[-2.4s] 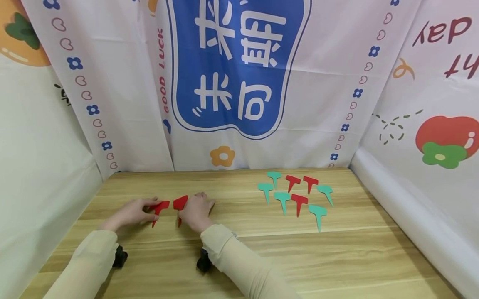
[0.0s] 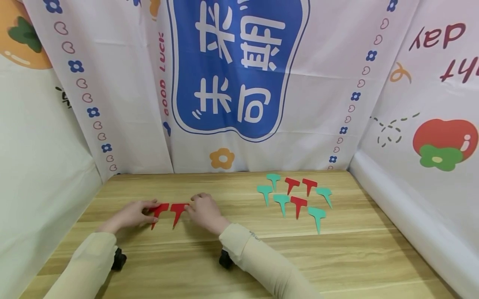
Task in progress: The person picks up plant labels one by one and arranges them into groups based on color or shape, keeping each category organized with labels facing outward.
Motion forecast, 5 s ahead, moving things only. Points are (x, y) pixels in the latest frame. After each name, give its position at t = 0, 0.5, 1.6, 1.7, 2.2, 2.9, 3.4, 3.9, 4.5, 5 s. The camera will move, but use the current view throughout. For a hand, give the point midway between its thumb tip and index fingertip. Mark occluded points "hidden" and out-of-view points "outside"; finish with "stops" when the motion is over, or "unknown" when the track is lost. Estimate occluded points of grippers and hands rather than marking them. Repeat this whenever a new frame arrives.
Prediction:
right hand: (183, 203) (200, 197) (233, 191) (236, 191) (254, 192) (274, 197) (284, 199) (291, 203) (293, 208) (293, 207)

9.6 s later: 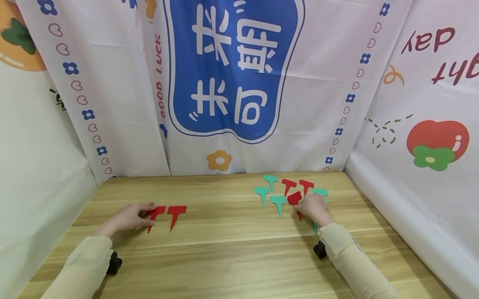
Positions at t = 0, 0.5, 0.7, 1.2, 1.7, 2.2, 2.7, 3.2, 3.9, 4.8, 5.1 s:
red T-shaped plant label: (295, 199) (295, 200) (294, 199) (293, 198) (288, 196) (280, 195) (269, 195) (256, 194) (237, 196) (218, 201) (217, 202)
right hand: (292, 208) (292, 209) (293, 209) (292, 209) (285, 205) (278, 205) (266, 203) (253, 202) (234, 205) (216, 210) (213, 210)

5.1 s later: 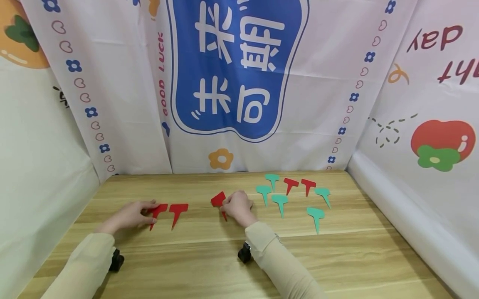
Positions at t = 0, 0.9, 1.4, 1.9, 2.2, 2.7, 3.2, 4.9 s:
red T-shaped plant label: (219, 201) (207, 203) (202, 205) (198, 207) stops
right hand: (215, 209) (203, 212) (198, 215) (194, 216) (193, 216) (193, 215) (192, 215) (220, 192)

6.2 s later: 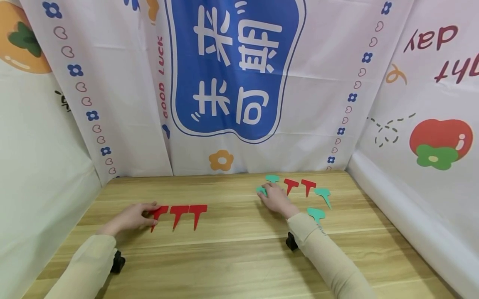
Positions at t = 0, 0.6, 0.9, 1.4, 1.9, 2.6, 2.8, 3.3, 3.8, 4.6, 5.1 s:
right hand: (253, 189) (266, 186) (271, 185) (277, 184) (283, 187) (286, 187) stops

